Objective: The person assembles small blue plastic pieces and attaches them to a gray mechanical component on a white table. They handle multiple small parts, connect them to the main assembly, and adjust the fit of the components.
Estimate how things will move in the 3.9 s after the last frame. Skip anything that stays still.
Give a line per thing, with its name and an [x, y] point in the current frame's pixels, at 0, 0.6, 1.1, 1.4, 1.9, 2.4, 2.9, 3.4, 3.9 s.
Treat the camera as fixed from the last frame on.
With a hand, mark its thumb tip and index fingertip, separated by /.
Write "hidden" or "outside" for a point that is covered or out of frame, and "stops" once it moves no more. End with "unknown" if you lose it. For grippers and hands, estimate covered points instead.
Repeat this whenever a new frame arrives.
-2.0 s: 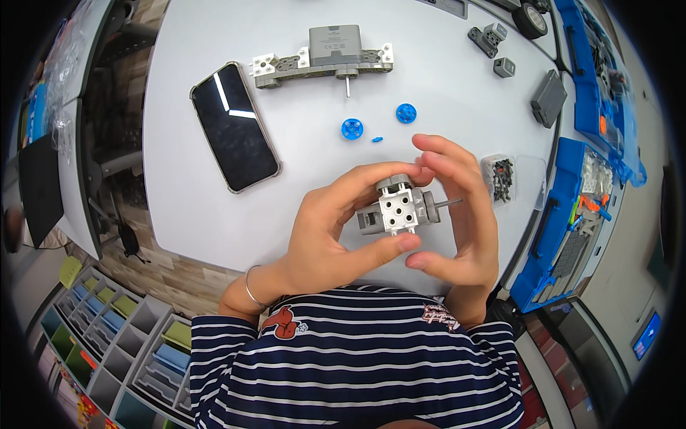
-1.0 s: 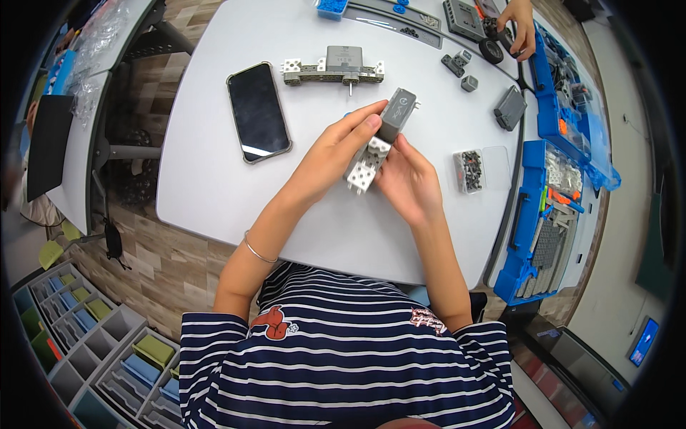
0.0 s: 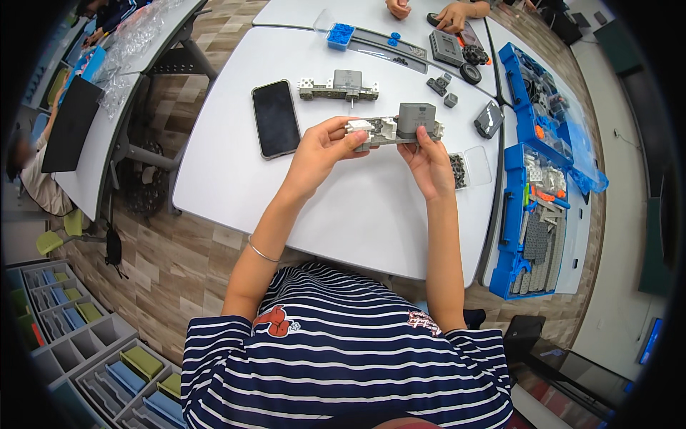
gray motor and beam assembly: [397, 130] [389, 144] [392, 139] [380, 151] [372, 153] [379, 155] [378, 158] [375, 159] [377, 138]
small white connector piece: [387, 128] [387, 141] [392, 137] [387, 141] [380, 147] [373, 152] [373, 155] [369, 157] [370, 140]
left hand: [363, 130]/[367, 123] [370, 127]/[370, 136] [377, 201]/[371, 173] outside [326, 101]/[321, 86] [324, 102]/[316, 84] [327, 105]/[318, 81] [329, 110]/[324, 80] [365, 139]/[368, 144]
right hand: [420, 126]/[410, 118] [378, 158]/[386, 130] [391, 149]/[397, 126] [382, 157]/[382, 136] [372, 166]/[372, 139] [376, 168]/[382, 142] [377, 171]/[380, 148] [377, 173]/[375, 150] [381, 153]/[374, 138]

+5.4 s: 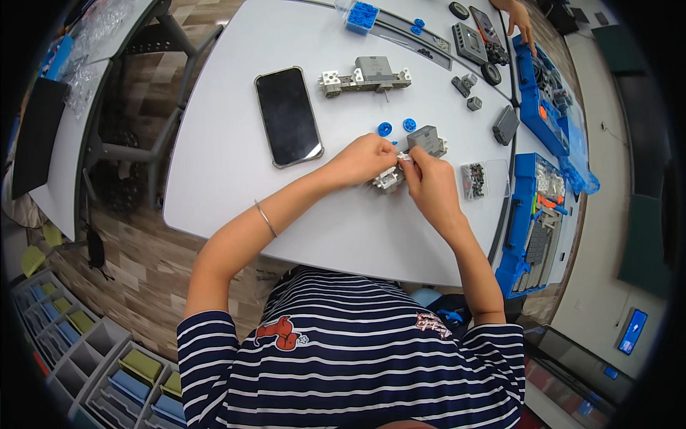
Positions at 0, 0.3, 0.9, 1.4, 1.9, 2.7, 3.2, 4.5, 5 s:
gray motor and beam assembly: [416, 148] [417, 147] [416, 149] [425, 155] [429, 157] [430, 168] [430, 177] [425, 168] [421, 163]
small white connector piece: [404, 158] [406, 158] [410, 159] [417, 165] [420, 169] [416, 181] [417, 189] [447, 186] [433, 189]
left hand: [393, 161]/[393, 167] [394, 161]/[393, 167] [415, 172]/[416, 182] [414, 176]/[419, 184] [417, 177]/[423, 187] [408, 185]/[404, 183] [411, 188]/[403, 195] [412, 177]/[408, 179] [401, 191]/[407, 163]
right hand: [404, 163]/[412, 167] [405, 165]/[414, 168] [410, 166]/[416, 167] [415, 170]/[417, 170] [419, 175]/[421, 172] [419, 190]/[421, 189] [419, 195]/[420, 191] [444, 189]/[441, 182] [438, 189]/[433, 173]

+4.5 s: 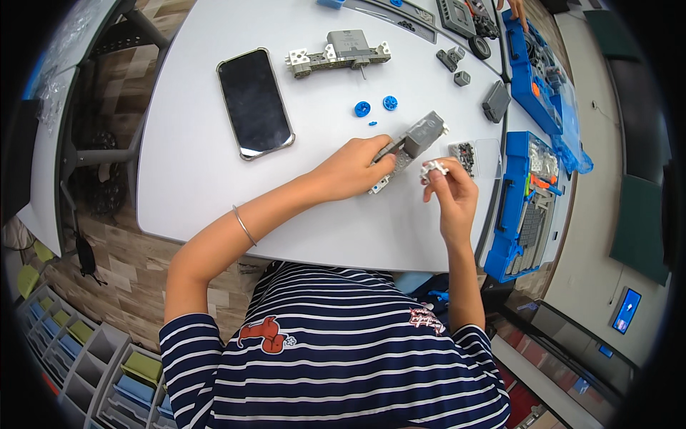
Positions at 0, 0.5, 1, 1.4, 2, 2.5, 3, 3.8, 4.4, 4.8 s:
gray motor and beam assembly: [408, 149] [404, 143] [405, 143] [405, 142] [405, 140] [406, 140] [408, 134] stops
small white connector piece: [433, 168] [418, 171] [416, 177] [420, 171] [417, 162] [410, 153] [403, 148] [406, 145] [402, 144] [401, 141]
left hand: [395, 160]/[391, 160] [383, 175]/[389, 144] [382, 170]/[393, 138] [385, 171]/[391, 140] [388, 168]/[391, 139] [391, 172]/[391, 143] [394, 178]/[393, 142] [394, 176]/[394, 137] [391, 171]/[393, 136] [393, 169]/[392, 138]
right hand: [430, 172]/[427, 164] [423, 172]/[418, 154] [420, 174]/[412, 154] [416, 171]/[421, 153] [415, 164]/[425, 156] [405, 158]/[416, 151] [398, 157]/[409, 152] [406, 153]/[414, 147] [402, 153]/[410, 147] [398, 150]/[407, 139]

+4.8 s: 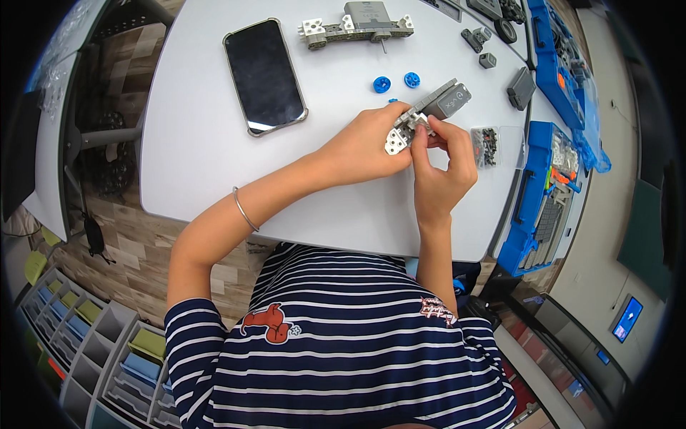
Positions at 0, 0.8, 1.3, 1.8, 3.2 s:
gray motor and beam assembly: [428, 109] [425, 116] [421, 114] [415, 119] [433, 139]
small white connector piece: [422, 121] [429, 121] [423, 122] [410, 124] [420, 146]
left hand: [413, 150]/[412, 118] [411, 157]/[411, 123] [416, 147]/[408, 130] [425, 135]/[408, 129] [420, 169]/[424, 141]
right hand: [419, 130]/[429, 119] [424, 128]/[447, 124] [417, 127]/[447, 119] [405, 136]/[434, 123] [394, 42]/[399, 21]

